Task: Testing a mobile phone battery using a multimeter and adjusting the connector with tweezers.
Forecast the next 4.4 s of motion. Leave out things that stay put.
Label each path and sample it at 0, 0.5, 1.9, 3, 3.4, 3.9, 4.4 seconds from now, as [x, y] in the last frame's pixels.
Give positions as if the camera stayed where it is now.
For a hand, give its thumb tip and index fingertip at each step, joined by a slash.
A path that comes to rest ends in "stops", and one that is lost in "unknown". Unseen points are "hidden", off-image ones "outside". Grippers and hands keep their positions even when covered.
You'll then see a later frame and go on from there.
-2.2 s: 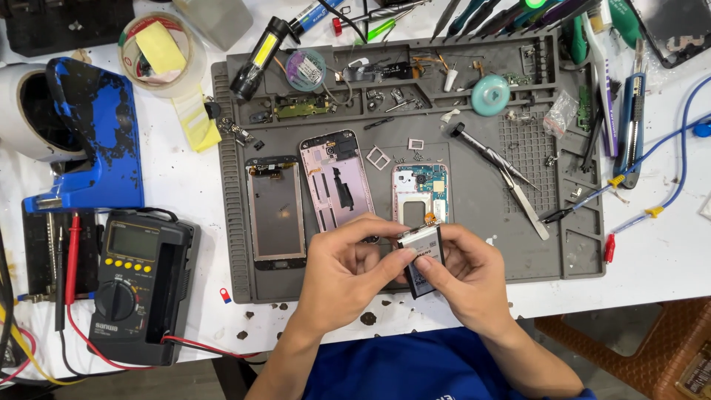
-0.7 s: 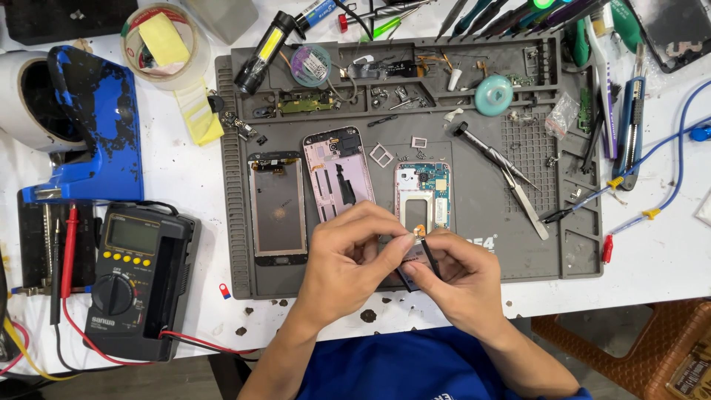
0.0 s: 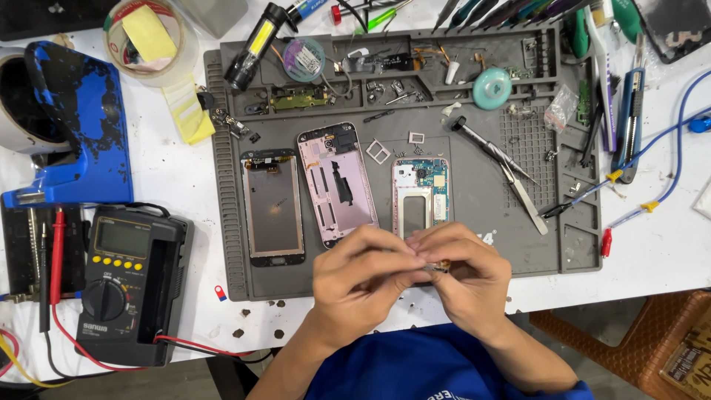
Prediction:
phone battery: [428, 268] [415, 266] [392, 267] [499, 218] [536, 232] [544, 224] [537, 225]
black alligator clip lead: [557, 210] [557, 210] [636, 215] [600, 194] [584, 200] [577, 194] [563, 194]
left hand: [426, 269]/[419, 260] [426, 277]/[413, 253] [405, 249]/[405, 268] [505, 200]/[489, 220] [547, 221]/[523, 232] [557, 212]/[540, 223] [550, 212]/[531, 222]
right hand: [424, 266]/[422, 262] [419, 268]/[425, 257] [660, 185]/[644, 193] [640, 185]/[634, 190] [617, 186]/[628, 195] [612, 185]/[621, 190] [596, 183]/[607, 187]

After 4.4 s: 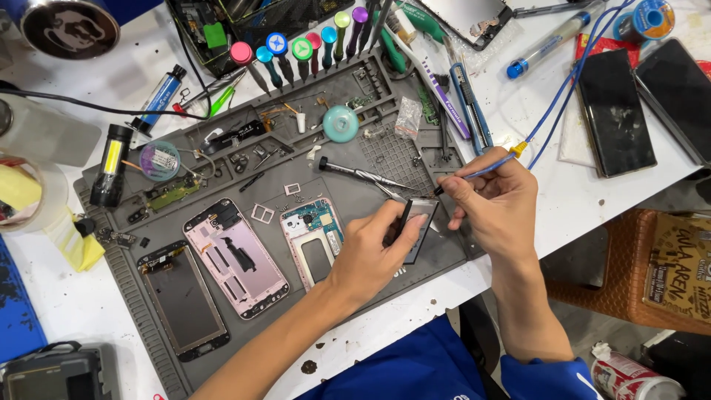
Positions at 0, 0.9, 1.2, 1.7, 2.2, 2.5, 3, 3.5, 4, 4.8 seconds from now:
phone battery: [413, 230] [409, 226] [406, 224] [405, 219] [406, 219] [399, 218] [397, 213] stops
black alligator clip lead: [443, 188] [433, 184] [426, 175] [415, 170] stops
left hand: [417, 215]/[409, 229] [411, 207]/[410, 216] [407, 212]/[407, 216] [412, 209]/[410, 211] [421, 224]/[406, 215] [420, 224]/[382, 223] [417, 220]/[378, 220] stops
right hand: [447, 176]/[460, 176] [436, 174]/[441, 167] [448, 164]/[444, 171] [562, 152]/[571, 153] [569, 117]/[586, 109] outside unknown

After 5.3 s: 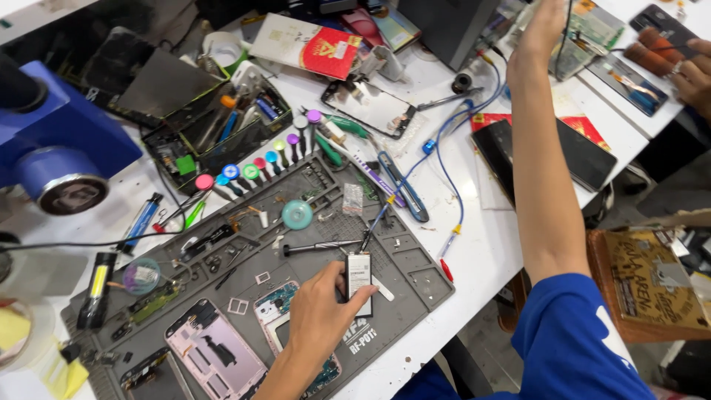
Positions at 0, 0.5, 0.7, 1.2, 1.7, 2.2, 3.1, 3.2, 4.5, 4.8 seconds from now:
red alligator clip lead: [446, 269] [444, 271] [442, 267] [441, 253] [453, 250] [415, 268] [394, 267] [394, 267] [394, 267] [388, 271]
left hand: [375, 286]/[341, 293] [372, 292]/[347, 292] [374, 297]/[349, 280] [373, 299]/[347, 279] [370, 298]/[347, 279] [371, 301]/[347, 281] [388, 291]/[353, 287] [383, 291]/[356, 279] [371, 291]/[345, 285] [369, 295]/[347, 281]
right hand: outside [426, 282]/[446, 268] [439, 277]/[444, 267] [443, 262]/[435, 250] [448, 263]/[445, 236] [403, 275]/[414, 264] [257, 2]/outside [264, 1]/outside [634, 103]/[683, 75] [423, 238]/[444, 250]

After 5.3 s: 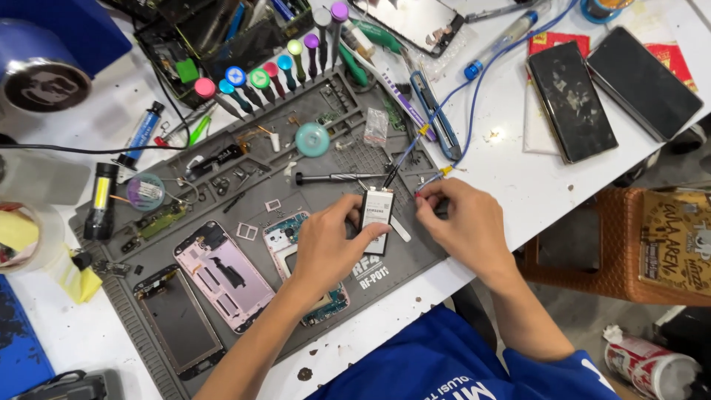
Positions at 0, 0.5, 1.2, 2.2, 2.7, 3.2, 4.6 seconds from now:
red alligator clip lead: [419, 197] [442, 179] [415, 179] [398, 186] stops
left hand: [385, 227]/[365, 210] [381, 221]/[373, 210] [381, 224]/[376, 209] [384, 229]/[380, 209] [384, 229]/[381, 208] [386, 231]/[384, 207] [388, 229]/[367, 208]
right hand: [418, 203]/[422, 199] [441, 178]/[438, 160] [409, 178]/[421, 170] [388, 186]/[401, 180] [387, 188]/[404, 180] [386, 187]/[420, 187] [461, 111]/[466, 114]

